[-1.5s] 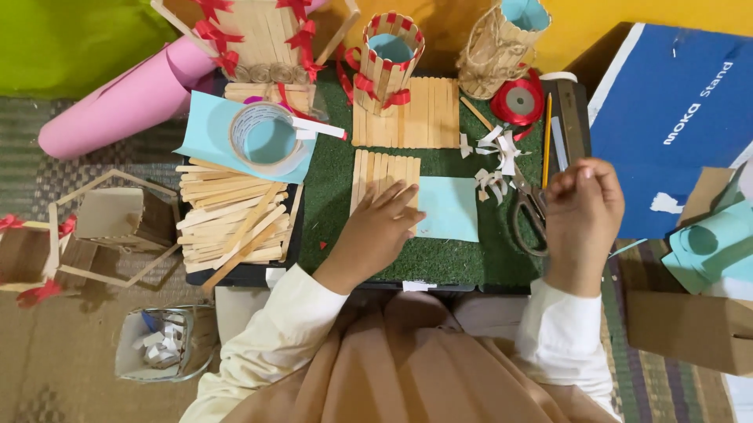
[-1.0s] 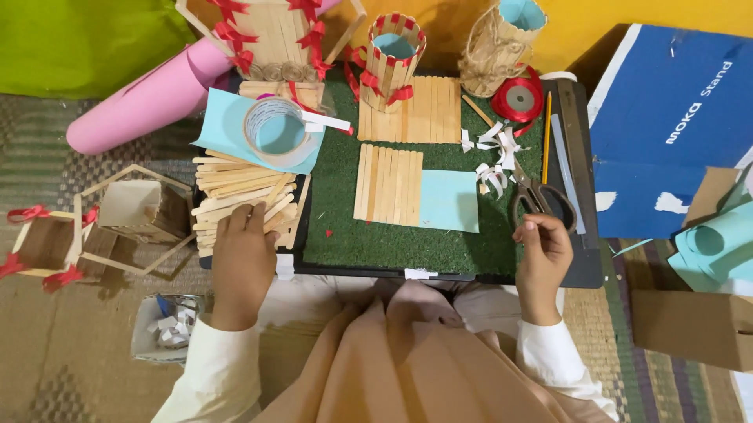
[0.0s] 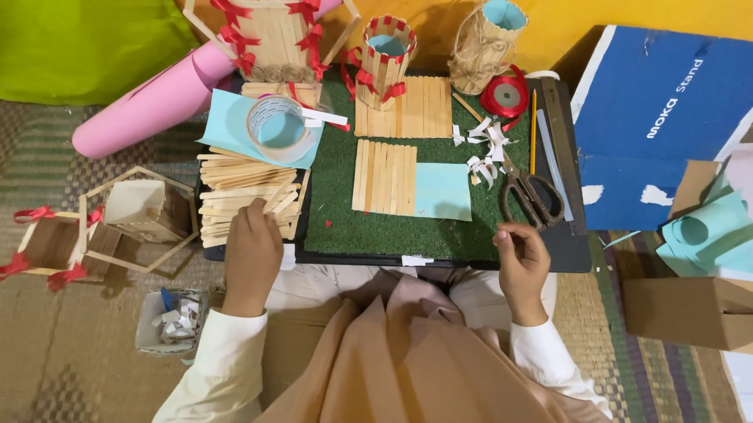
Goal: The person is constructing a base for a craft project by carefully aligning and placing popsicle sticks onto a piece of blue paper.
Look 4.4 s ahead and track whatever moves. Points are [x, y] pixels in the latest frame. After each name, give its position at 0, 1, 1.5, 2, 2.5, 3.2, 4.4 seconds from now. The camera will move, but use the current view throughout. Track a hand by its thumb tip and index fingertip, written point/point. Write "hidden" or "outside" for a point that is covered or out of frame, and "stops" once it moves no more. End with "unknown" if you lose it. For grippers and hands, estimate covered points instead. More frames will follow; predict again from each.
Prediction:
popsicle stick: hidden [349, 191] [415, 177] [437, 188] [425, 191] [423, 194] [419, 194]
popsicle stick: hidden [335, 159] [404, 151] [372, 157] [411, 175] [417, 180] [419, 180]
left hand: [269, 211]/[264, 200] [350, 179]/[354, 170] [419, 163]/[415, 169] [386, 167]/[388, 165] [410, 200]/[408, 183] [406, 216]/[403, 188] [410, 218]/[404, 188]
right hand: [501, 231]/[499, 228] [480, 211]/[476, 206] [415, 159]/[422, 137] [443, 154]/[440, 149] [428, 161]/[425, 155] [429, 163]/[427, 158] [421, 166]/[421, 159]

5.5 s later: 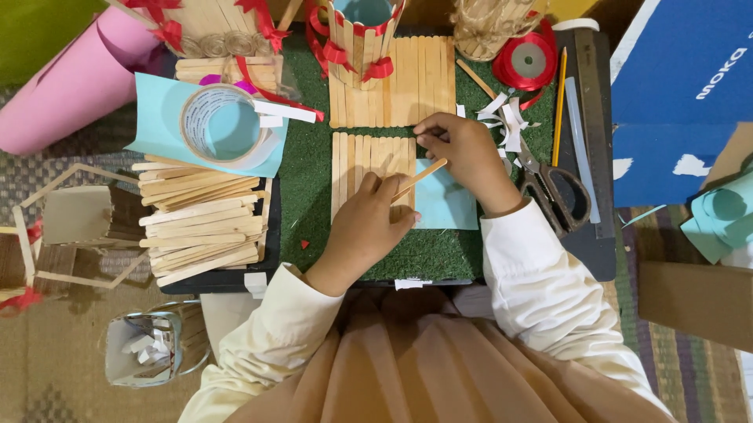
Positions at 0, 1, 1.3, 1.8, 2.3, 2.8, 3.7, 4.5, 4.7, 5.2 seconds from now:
popsicle stick: [416, 180] [415, 173] [412, 173] [437, 131] [428, 175] [416, 189] stops
left hand: [410, 215]/[401, 179] [413, 211]/[403, 178] [408, 209]/[396, 170] [399, 204]/[397, 170] [403, 205]/[408, 179] [403, 214]/[406, 201] [405, 219]/[395, 198] [405, 219]/[395, 198] [404, 219]/[395, 198] [404, 202]/[402, 188]
right hand: [425, 142]/[420, 134] [449, 115]/[436, 104] [442, 149]/[436, 147] [471, 112]/[474, 95] [427, 129]/[431, 120] [417, 145]/[417, 139] [414, 151]/[416, 144] [414, 150]/[416, 145] [414, 151]/[416, 137] [425, 136]/[414, 131]

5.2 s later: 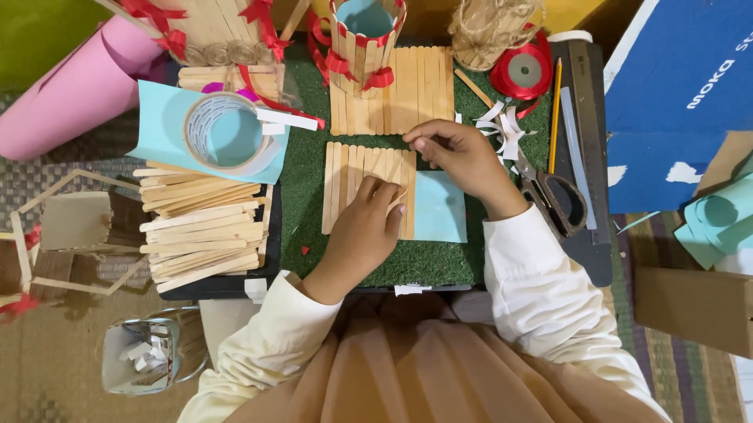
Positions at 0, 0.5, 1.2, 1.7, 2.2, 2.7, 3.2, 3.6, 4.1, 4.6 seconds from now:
pale popsicle stick: [399, 196] [434, 182] [420, 198] stops
left hand: [400, 208]/[398, 195] [390, 195]/[401, 187] [406, 227]/[403, 210] [412, 234]/[405, 205] [414, 235]/[414, 214] [413, 233]/[415, 214] [411, 232]/[416, 209] stops
right hand: [420, 144]/[409, 138] [449, 125]/[453, 115] [419, 157]/[425, 150] [419, 159]/[424, 151] [416, 159]/[421, 152] [422, 157]/[422, 150] stops

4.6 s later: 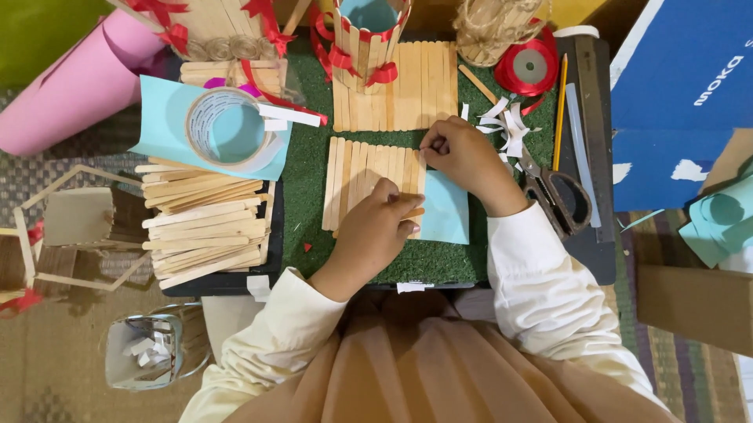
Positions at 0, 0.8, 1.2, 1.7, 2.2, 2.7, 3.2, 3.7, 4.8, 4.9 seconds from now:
darker popsicle stick: [413, 213] [399, 201] [406, 207] [437, 186] [432, 195] [429, 196] stops
white tape backing strip: hidden hidden hidden [395, 160] [395, 160] [395, 160] [395, 160] [395, 160] [516, 87] [498, 106]
left hand: [416, 226]/[419, 203] [403, 201]/[416, 203] [411, 205]/[424, 196] [417, 219]/[416, 194] [420, 215]/[420, 205] [420, 223]/[417, 210] [417, 225]/[426, 214] [418, 223]/[427, 219] stops
right hand: [426, 156]/[427, 150] [401, 200]/[396, 195] [418, 160]/[416, 149] [445, 141]/[446, 134] [434, 153]/[436, 145] [432, 156]/[434, 150] [428, 158]/[430, 151] [429, 157]/[431, 150] [522, 101]/[509, 96] [506, 103]/[501, 98]

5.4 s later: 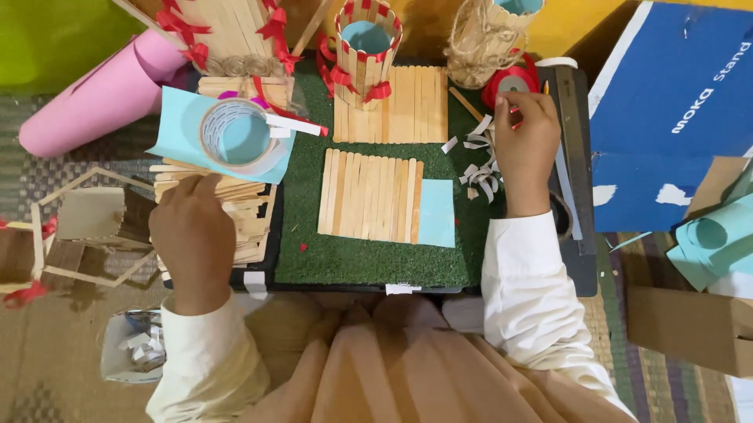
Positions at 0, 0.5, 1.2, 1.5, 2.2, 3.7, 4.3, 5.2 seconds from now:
pale popsicle stick: hidden hidden [410, 197] [420, 180] [439, 197] [427, 200] stops
left hand: [213, 197]/[219, 177] [209, 195]/[220, 185] [401, 197]/[403, 189] [413, 182]/[406, 175] [409, 217]/[414, 199] [422, 233]/[414, 207] [421, 232]/[413, 208] [423, 232]/[425, 210]
right hand: [503, 101]/[501, 97] [501, 99]/[498, 95] [455, 121]/[442, 119] [423, 149]/[425, 129] [438, 156]/[436, 148] [425, 169]/[425, 161] [428, 170]/[427, 159] [430, 169]/[432, 162]

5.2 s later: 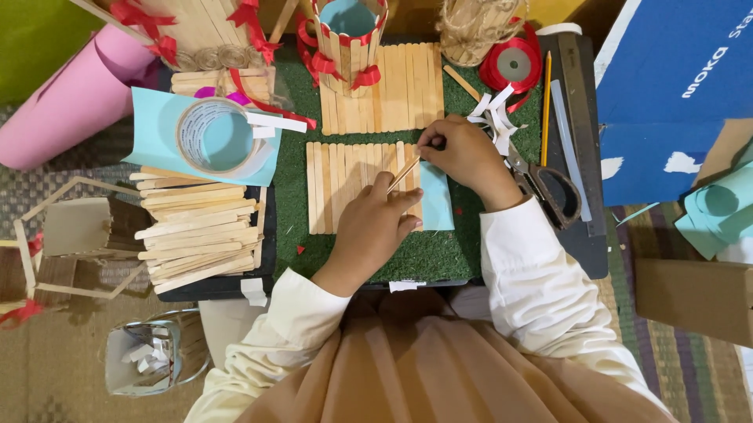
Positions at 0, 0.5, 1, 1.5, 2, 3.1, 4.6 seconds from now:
popsicle stick: [402, 174] [401, 175] [412, 174] [423, 163] [427, 187] stops
popsicle stick: hidden hidden [401, 180] [408, 191] [416, 185] [412, 185] [429, 216]
left hand: [418, 222]/[419, 199] [396, 198]/[419, 160] [400, 199]/[413, 170] [398, 208]/[421, 189] [415, 221]/[399, 193] [416, 221]/[397, 192] [415, 216]/[422, 205]
right hand: [422, 154]/[424, 146] [407, 154]/[407, 145] [424, 140]/[425, 143] [442, 122]/[438, 128] [425, 140]/[430, 133] [419, 148]/[423, 145] [423, 148]/[424, 138]

